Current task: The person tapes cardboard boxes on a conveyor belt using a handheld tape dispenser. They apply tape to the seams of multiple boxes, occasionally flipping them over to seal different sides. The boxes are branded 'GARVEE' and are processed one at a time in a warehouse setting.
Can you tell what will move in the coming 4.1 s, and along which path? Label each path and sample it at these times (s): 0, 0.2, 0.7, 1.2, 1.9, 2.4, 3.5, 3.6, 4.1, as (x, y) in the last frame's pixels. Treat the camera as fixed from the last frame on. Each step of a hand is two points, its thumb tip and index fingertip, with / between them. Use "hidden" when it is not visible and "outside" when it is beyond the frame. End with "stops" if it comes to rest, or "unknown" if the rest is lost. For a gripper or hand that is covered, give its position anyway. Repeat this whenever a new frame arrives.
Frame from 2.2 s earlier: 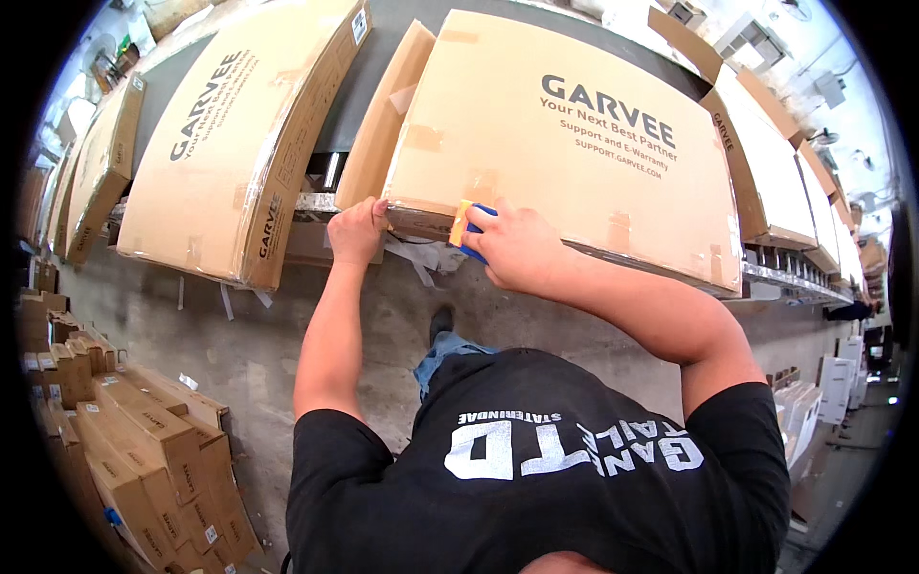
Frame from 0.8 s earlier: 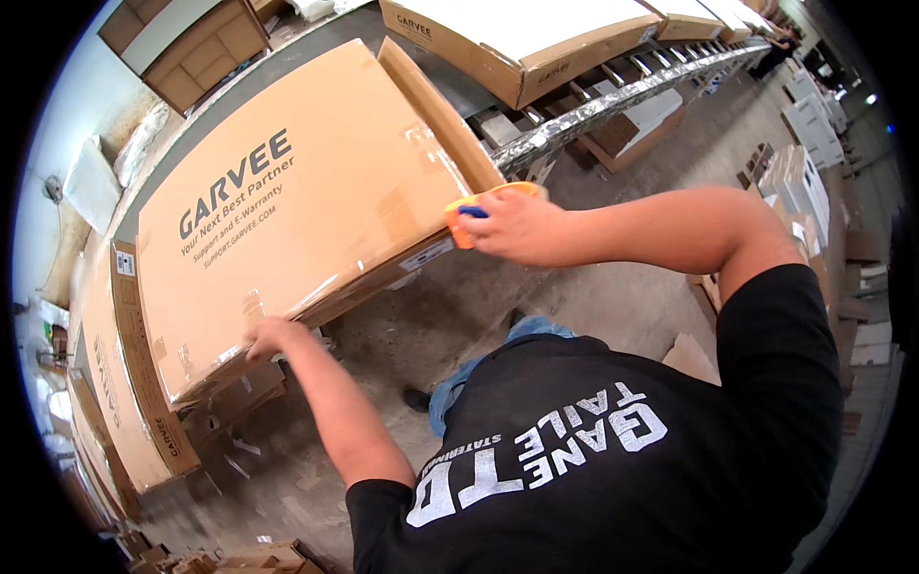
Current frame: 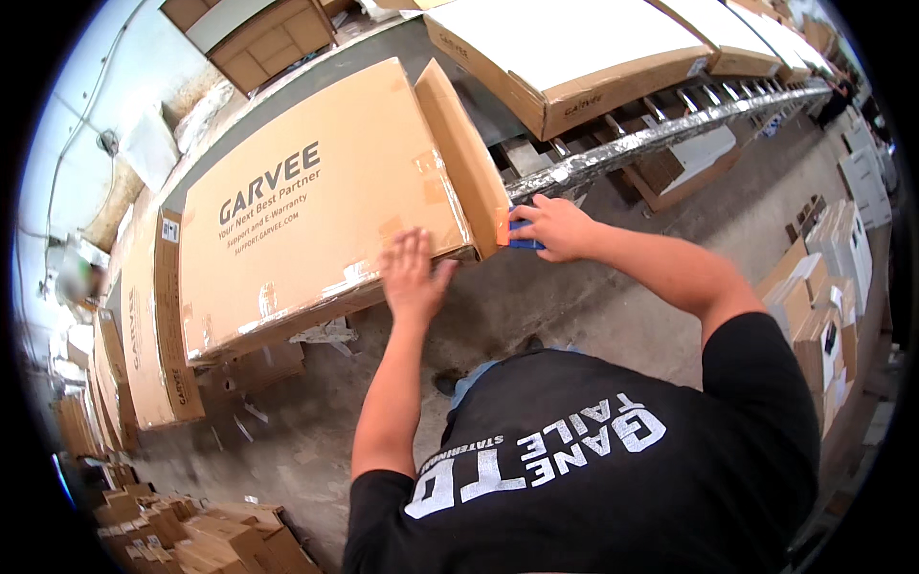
blue and orange tape dispenser: (520, 230) (521, 222) (482, 196) (351, 294) (436, 159) (362, 135) (344, 241) (352, 247) (445, 144)
large flat GARVEE cardboard box: (316, 215) (316, 215) (314, 218) (285, 212) (278, 199) (264, 196) stops
left hand: (449, 262)/(424, 232) (462, 268)/(445, 223) (227, 331)/(236, 346) (190, 238)/(175, 252) (338, 233)/(311, 200) (341, 222)/(308, 199) (323, 285)/(281, 260) (322, 283)/(285, 256) (368, 163)/(353, 128)
right hand: (543, 248)/(517, 237) (545, 240)/(516, 215) (516, 192)/(494, 184) (372, 286)/(349, 285) (445, 143)/(437, 135) (353, 137)/(350, 130) (350, 253)/(338, 244) (363, 261)/(354, 251) (453, 133)/(444, 128)

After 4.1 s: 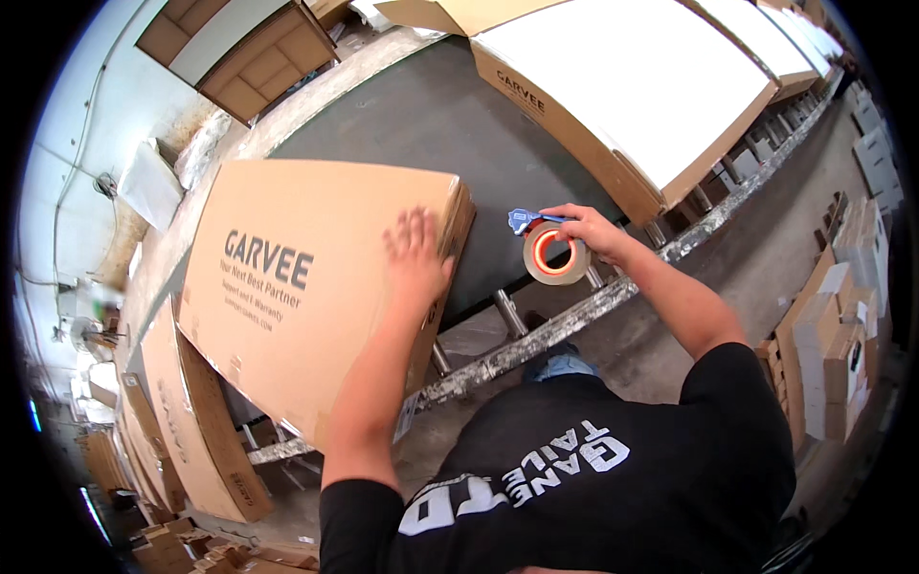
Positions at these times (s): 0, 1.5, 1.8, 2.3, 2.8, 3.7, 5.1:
blue and orange tape dispenser: (550, 245) (546, 285) (512, 271) (440, 417) (388, 487) (395, 527) (424, 521)
left hand: (447, 261)/(423, 215) (464, 316)/(435, 264) (456, 327)/(435, 261) (488, 290)/(487, 277) (423, 388)/(433, 367) (343, 491)/(362, 477) (359, 491)/(378, 470)
right hand: (562, 236)/(543, 219) (546, 281)/(521, 273) (515, 256)/(488, 255) (449, 416)/(452, 383) (393, 490)/(398, 463) (400, 531)/(404, 512) (425, 528)/(439, 513)

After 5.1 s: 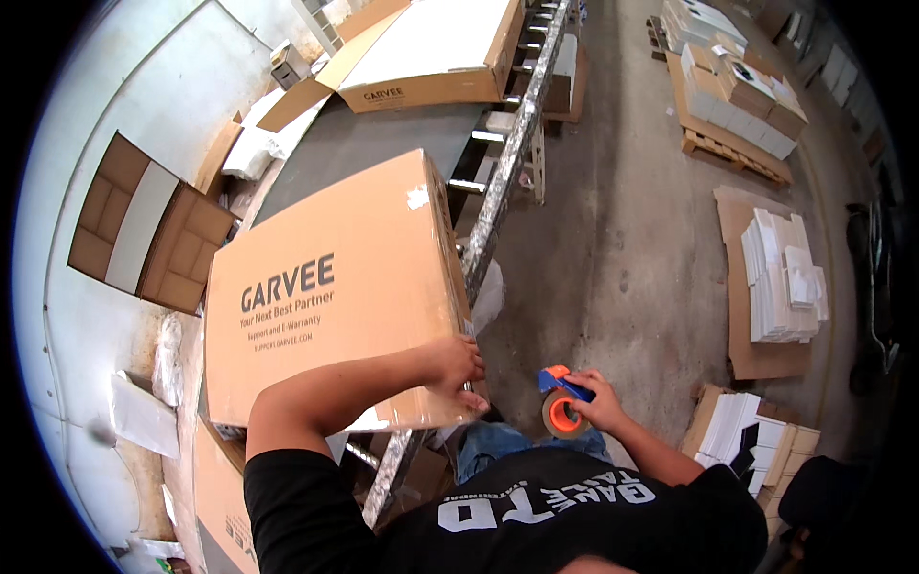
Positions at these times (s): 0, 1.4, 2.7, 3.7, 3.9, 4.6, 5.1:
blue and orange tape dispenser: (564, 402) (547, 410) (532, 214) (484, 135) (419, 119) (385, 167) (518, 169)
large flat GARVEE cardboard box: (345, 301) (339, 304) (344, 302) (392, 268) (363, 293) (378, 267) (392, 298)
left hand: (475, 403)/(476, 373) (218, 295)/(213, 311) (242, 419)/(248, 444) (327, 295)/(322, 326) (350, 389)/(359, 421) (499, 288)/(498, 320) (343, 454)/(354, 460)
right hand: (571, 407)/(568, 380) (563, 421)/(550, 396) (554, 208)/(528, 207) (497, 138)/(488, 116) (429, 116)/(419, 102) (386, 146)/(369, 153) (528, 149)/(510, 156)

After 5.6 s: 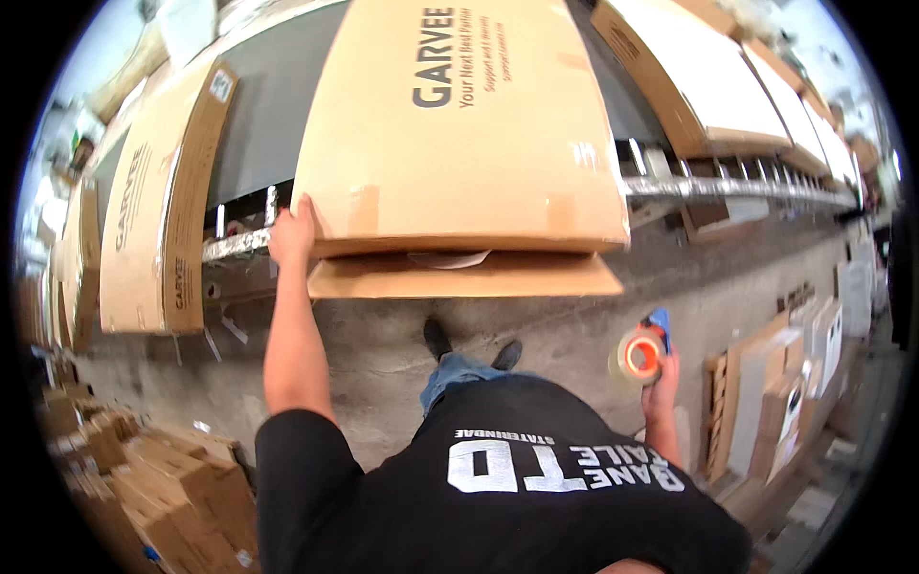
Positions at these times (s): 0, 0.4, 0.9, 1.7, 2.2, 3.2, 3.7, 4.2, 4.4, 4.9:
blue and orange tape dispenser: (642, 349) (575, 344) (592, 312) (582, 285) (464, 292) (486, 348) (625, 316) (635, 258) (610, 282) (681, 253)
large flat GARVEE cardboard box: (452, 129) (477, 123) stops
left hand: (308, 193)/(290, 214) (448, 313)/(431, 247) (468, 255)/(479, 200) (478, 254)/(490, 199) (371, 269)/(365, 199) (393, 265)/(406, 209) (597, 237)/(618, 195) (611, 236)/(621, 194) (608, 237)/(620, 195) (594, 237)/(622, 193)
right hand: (660, 355)/(661, 334) (577, 345)/(572, 320) (600, 312)/(600, 282) (575, 291)/(581, 274) (458, 292)/(468, 263) (500, 341)/(499, 328) (641, 324)/(639, 300) (648, 259)/(637, 235) (618, 295)/(613, 269) (692, 252)/(677, 232)

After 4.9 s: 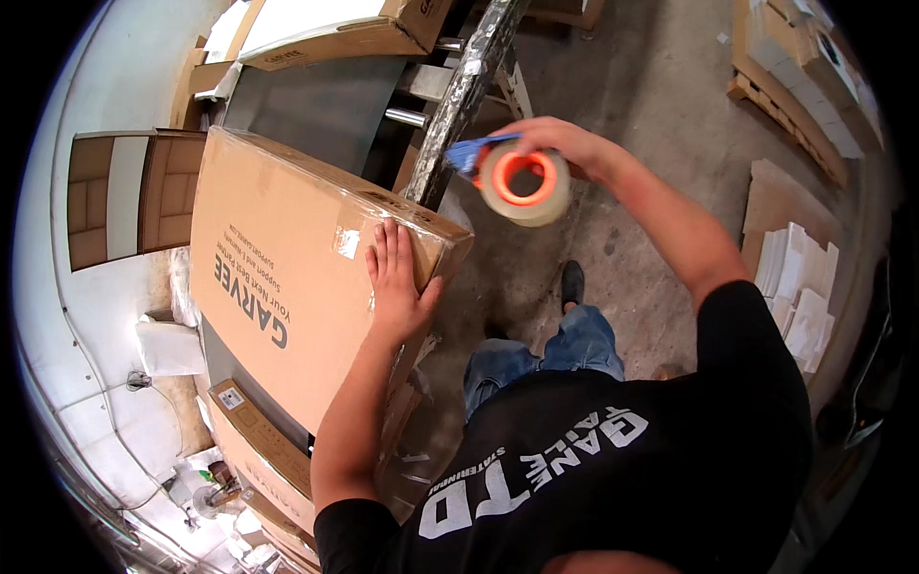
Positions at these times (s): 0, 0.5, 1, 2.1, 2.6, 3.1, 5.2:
blue and orange tape dispenser: (514, 177) (440, 337) (383, 449) (362, 484) (364, 465) (380, 454) (669, 132)
left hand: (436, 278)/(399, 225) (435, 245)/(443, 199) (421, 326)/(428, 298) (348, 429)/(359, 425) (340, 441)/(355, 433) (350, 438)/(367, 434) (280, 86)/(287, 87)
right hand: (518, 164)/(489, 157) (460, 325)/(460, 287) (398, 436)/(400, 407) (361, 471)/(355, 456) (359, 454)/(359, 431) (379, 442)/(373, 429) (684, 142)/(679, 127)

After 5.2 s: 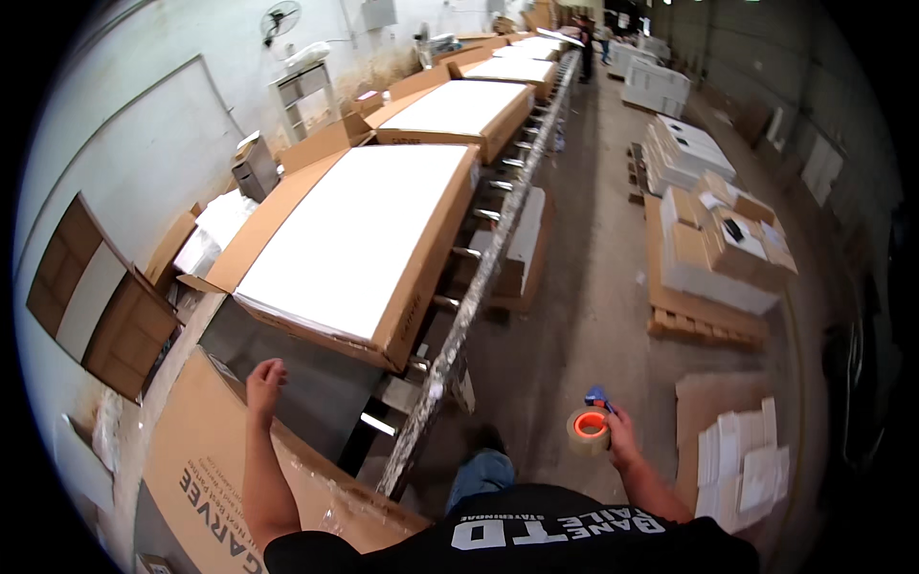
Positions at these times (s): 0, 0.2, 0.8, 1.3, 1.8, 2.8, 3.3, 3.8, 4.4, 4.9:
blue and orange tape dispenser: (590, 422) (560, 363) (432, 232) (389, 231) stops
large flat GARVEE cardboard box with white lining: (359, 237) (359, 237) (364, 268) (360, 266) (364, 254) (364, 270) (376, 280) (371, 275) (358, 249) (367, 224)
left hand: (278, 366)/(281, 366) (234, 311)/(240, 312) (189, 278)/(197, 293) (202, 295)/(207, 304) (225, 320)/(228, 327) (223, 347)/(228, 358) (240, 324)/(244, 336) (240, 314)/(242, 323) (260, 327)/(256, 333) (178, 268)/(139, 270)
right hand: (603, 423)/(600, 409) (578, 362)/(571, 353) (453, 226)/(451, 219) (408, 231)/(399, 223) (403, 176)/(402, 172) (362, 150)/(361, 150) (372, 142)/(371, 142) (375, 150)/(377, 156) (408, 160)/(405, 155) (397, 238)/(396, 231)

